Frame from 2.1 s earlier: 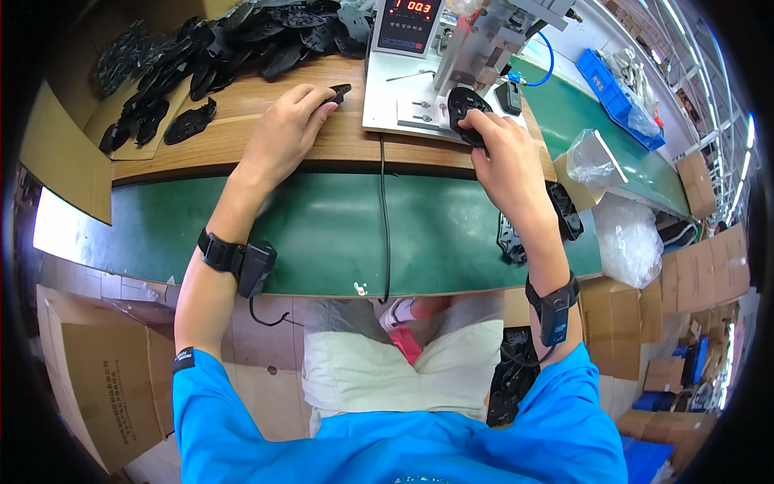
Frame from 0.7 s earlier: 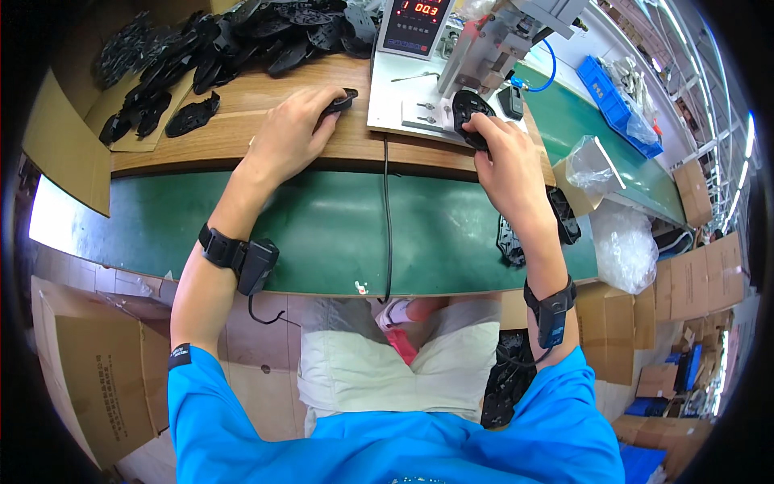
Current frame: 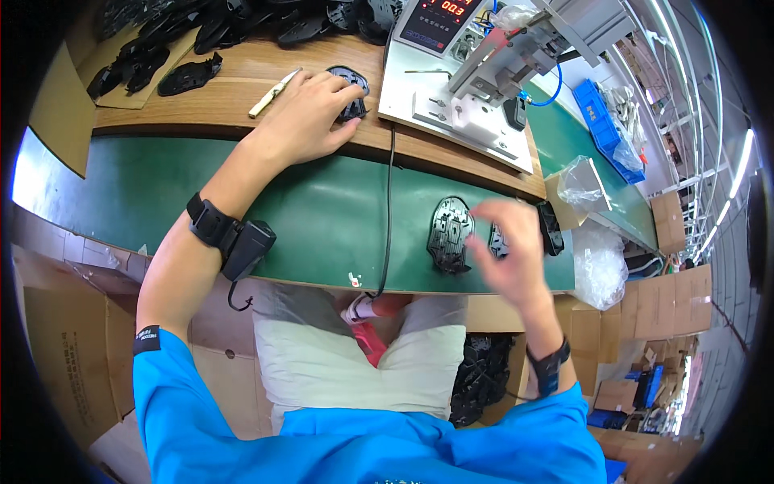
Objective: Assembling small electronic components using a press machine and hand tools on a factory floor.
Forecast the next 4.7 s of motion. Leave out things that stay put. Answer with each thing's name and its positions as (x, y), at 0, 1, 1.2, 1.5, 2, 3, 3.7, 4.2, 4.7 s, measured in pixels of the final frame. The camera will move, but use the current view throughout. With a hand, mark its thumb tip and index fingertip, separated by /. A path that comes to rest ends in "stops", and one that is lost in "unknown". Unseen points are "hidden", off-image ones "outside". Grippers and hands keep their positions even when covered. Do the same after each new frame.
left hand: (353, 120)/(360, 94) (365, 121)/(369, 99) (364, 121)/(367, 101) (363, 121)/(366, 102) (363, 121)/(367, 101) (482, 106)/(481, 95) (472, 103)/(479, 95) (476, 100)/(477, 92) (477, 100)/(465, 92)
right hand: (471, 235)/(479, 210) (501, 100)/(498, 101) (503, 99)/(499, 103) (502, 99)/(495, 103) (501, 101)/(498, 104) (494, 104)/(502, 100) (494, 105)/(498, 96) (496, 112)/(484, 100) (498, 112)/(484, 102)

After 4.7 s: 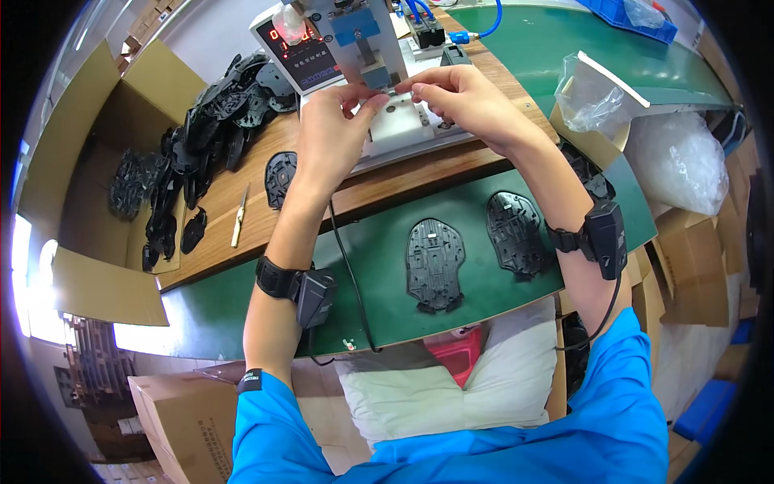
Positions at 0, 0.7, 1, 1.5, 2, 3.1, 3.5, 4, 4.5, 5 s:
black plastic mouse base: (516, 234) (516, 234) (516, 234) (516, 234) (516, 234) (516, 234) (516, 234) (516, 234) (507, 267) (505, 236)
left hand: (383, 100)/(374, 99) (383, 95)/(376, 98) (375, 94)/(371, 92) (373, 95)/(365, 99) (374, 93)/(368, 99) (373, 91)/(367, 96) (368, 90)/(359, 95) (293, 164)/(291, 151) (299, 164)/(288, 156) (300, 163)/(289, 155)
right hand: (413, 93)/(398, 93) (411, 86)/(392, 90) (414, 84)/(390, 100) (427, 70)/(404, 89) (432, 71)/(392, 93) (437, 68)/(392, 91) (425, 81)/(395, 95) (459, 51)/(461, 86) (499, 317)/(501, 273) (497, 274)/(505, 245)

